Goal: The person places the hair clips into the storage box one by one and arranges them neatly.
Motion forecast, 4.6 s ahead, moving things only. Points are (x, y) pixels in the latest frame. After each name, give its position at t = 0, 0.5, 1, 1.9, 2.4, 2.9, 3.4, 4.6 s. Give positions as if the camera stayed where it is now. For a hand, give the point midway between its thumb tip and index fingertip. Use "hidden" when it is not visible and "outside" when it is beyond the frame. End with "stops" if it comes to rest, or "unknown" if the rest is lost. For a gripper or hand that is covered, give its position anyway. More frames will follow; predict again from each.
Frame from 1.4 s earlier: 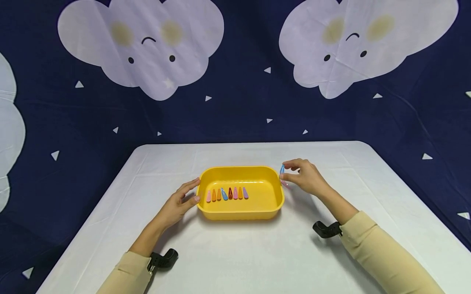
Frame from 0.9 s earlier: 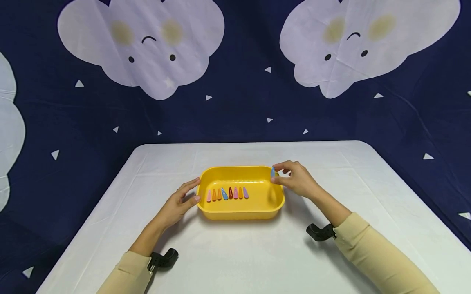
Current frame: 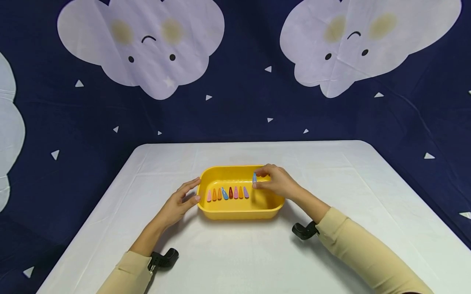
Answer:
blue hair clip: (255, 179) (252, 182) (251, 187) (252, 192) stops
right hand: (254, 179) (251, 182) (251, 187) (253, 195) (252, 195) (251, 194) (250, 189) (272, 165)

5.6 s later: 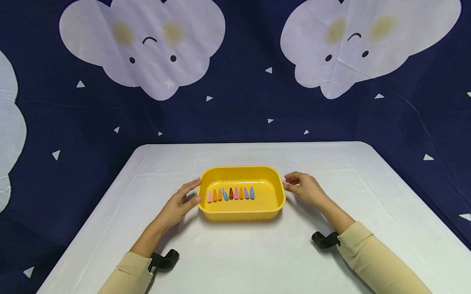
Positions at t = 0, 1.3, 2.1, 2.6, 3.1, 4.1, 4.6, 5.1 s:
light pink hair clip: (285, 182) (291, 185) (293, 184) (292, 183) (292, 183) (292, 180) (288, 172) (278, 173)
right hand: (286, 182) (294, 183) (293, 180) (293, 181) (293, 183) (292, 179) (287, 173) (278, 173)

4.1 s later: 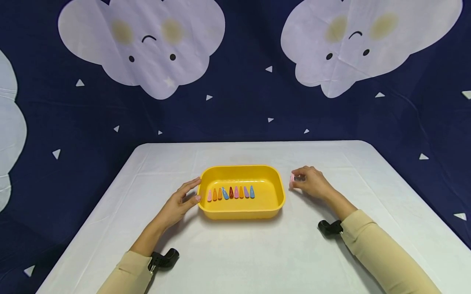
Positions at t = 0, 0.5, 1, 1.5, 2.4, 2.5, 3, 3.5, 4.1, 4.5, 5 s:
light pink hair clip: (291, 179) (287, 172) (278, 173) (269, 174) (264, 182) (263, 182) (261, 183) (259, 186) (259, 189) stops
right hand: (292, 178) (287, 172) (278, 172) (270, 174) (263, 182) (263, 182) (260, 183) (259, 185) (258, 189) (258, 191) (258, 194)

